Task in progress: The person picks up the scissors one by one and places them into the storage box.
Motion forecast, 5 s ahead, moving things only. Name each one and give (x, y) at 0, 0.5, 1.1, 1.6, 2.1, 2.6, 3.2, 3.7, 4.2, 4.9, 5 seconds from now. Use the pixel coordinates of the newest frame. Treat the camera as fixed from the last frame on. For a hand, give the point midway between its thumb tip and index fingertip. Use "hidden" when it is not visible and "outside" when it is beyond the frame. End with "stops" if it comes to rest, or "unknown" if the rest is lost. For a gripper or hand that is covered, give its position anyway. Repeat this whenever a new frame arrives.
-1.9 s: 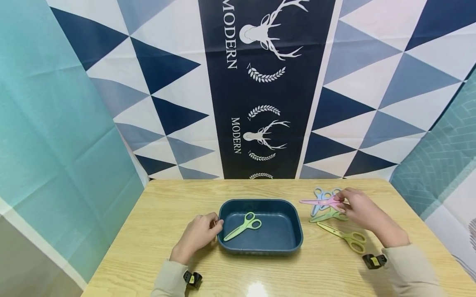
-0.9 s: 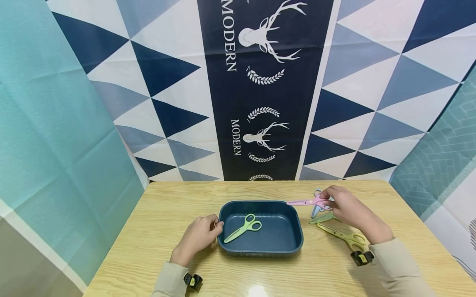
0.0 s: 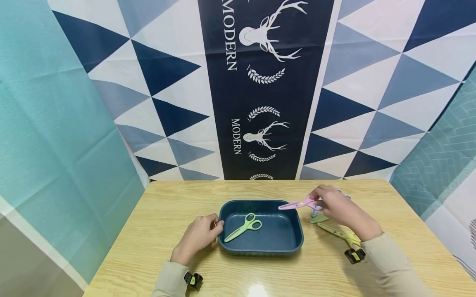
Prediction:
pink scissors: (302, 204) (296, 203) (285, 202) (277, 203) (268, 206) (264, 207) (258, 207) (253, 209) (248, 212) (247, 219) (246, 220)
right hand: (321, 201) (315, 200) (305, 197) (294, 198) (286, 200) (281, 200) (275, 200) (270, 201) (264, 205) (261, 211) (260, 212)

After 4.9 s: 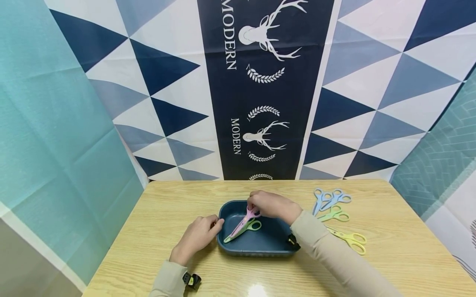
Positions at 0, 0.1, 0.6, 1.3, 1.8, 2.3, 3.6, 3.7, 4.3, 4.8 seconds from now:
pink scissors: (246, 219) (246, 220) (246, 228) (245, 230) stops
right hand: (260, 211) (260, 212) (258, 218) (256, 222) (253, 225) (253, 219) (277, 192) (280, 191) (299, 183) (311, 180)

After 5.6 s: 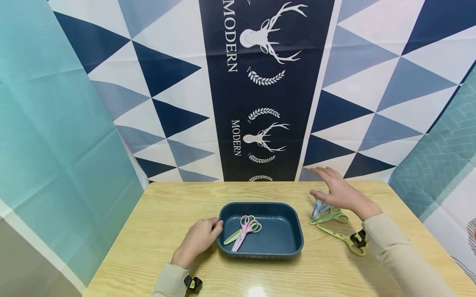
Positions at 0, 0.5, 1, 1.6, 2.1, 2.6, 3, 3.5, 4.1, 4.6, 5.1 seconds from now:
right hand: (318, 181) (325, 181) (332, 185) (337, 197) (341, 205) (343, 209) (344, 211) (345, 214) stops

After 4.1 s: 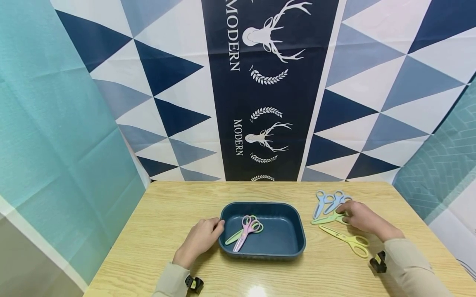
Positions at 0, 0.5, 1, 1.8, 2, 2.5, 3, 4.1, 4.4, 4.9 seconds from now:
green scissors: (332, 218) (332, 218) (333, 218) (331, 214) (331, 213) (330, 207) (326, 203) (314, 198) (311, 196) (306, 195)
right hand: (348, 217) (350, 218) (350, 216) (348, 213) (347, 211) (347, 206) (343, 201) (331, 195) (327, 194) (322, 192)

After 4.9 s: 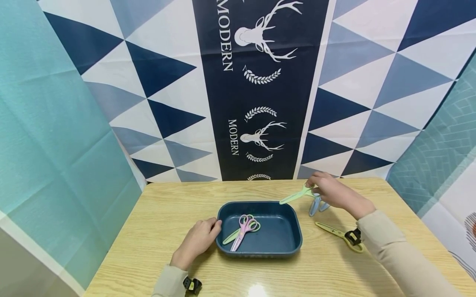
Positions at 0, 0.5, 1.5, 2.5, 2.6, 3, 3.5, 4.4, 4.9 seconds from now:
green scissors: (301, 193) (297, 194) (281, 200) (270, 208) (269, 209) (264, 215) (260, 221) (253, 227) (253, 230)
right hand: (317, 190) (313, 191) (297, 195) (285, 202) (284, 202) (277, 205) (272, 210) (264, 214) (262, 218)

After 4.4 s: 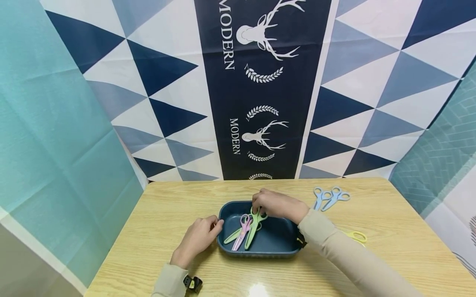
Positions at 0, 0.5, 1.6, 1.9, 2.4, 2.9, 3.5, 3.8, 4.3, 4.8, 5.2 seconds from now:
right hand: (265, 214) (264, 218) (265, 222) (265, 219) (262, 214) (263, 206) (270, 199) (275, 196) (285, 199) (301, 204) (311, 210)

